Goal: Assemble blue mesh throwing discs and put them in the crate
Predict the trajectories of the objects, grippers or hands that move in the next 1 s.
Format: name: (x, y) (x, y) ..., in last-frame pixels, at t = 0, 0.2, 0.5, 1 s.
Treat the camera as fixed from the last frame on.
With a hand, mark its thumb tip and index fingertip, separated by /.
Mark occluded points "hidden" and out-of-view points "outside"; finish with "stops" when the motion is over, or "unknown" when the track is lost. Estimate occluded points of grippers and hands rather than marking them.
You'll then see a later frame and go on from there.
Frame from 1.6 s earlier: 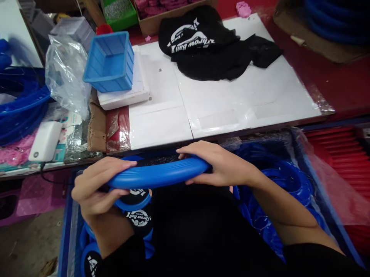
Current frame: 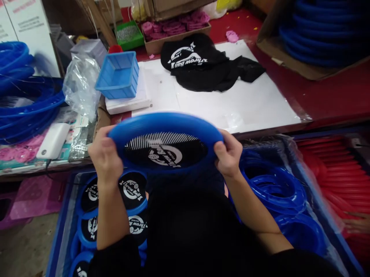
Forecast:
blue throwing disc with black mesh: (165, 144) (167, 116) (179, 134) (194, 138)
left hand: (108, 141)/(128, 132) (112, 149)/(133, 133) (138, 148)/(142, 143) (161, 155)/(163, 149)
right hand: (212, 140)/(203, 132) (221, 141)/(212, 132) (209, 163)/(206, 152) (220, 163)/(216, 156)

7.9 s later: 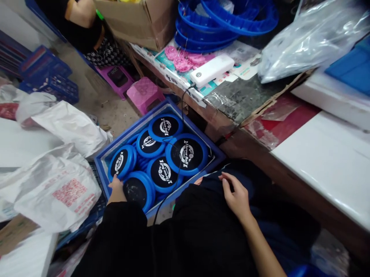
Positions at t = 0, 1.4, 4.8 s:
right hand: (224, 180)/(221, 174) (226, 180)/(218, 175) (190, 209)/(188, 205)

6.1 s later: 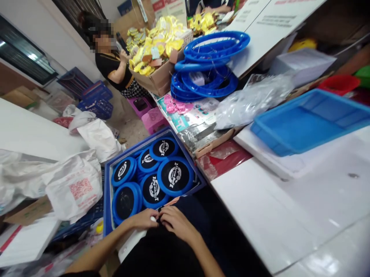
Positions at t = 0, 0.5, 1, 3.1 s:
white power bank: (135, 238) (115, 266) outside hidden
left hand: (156, 225)/(155, 223) (158, 239)/(157, 234) (124, 269)/(140, 244) unknown
right hand: (162, 221)/(158, 223) (183, 216)/(175, 219) (242, 210)/(241, 219) (235, 211)/(239, 219)

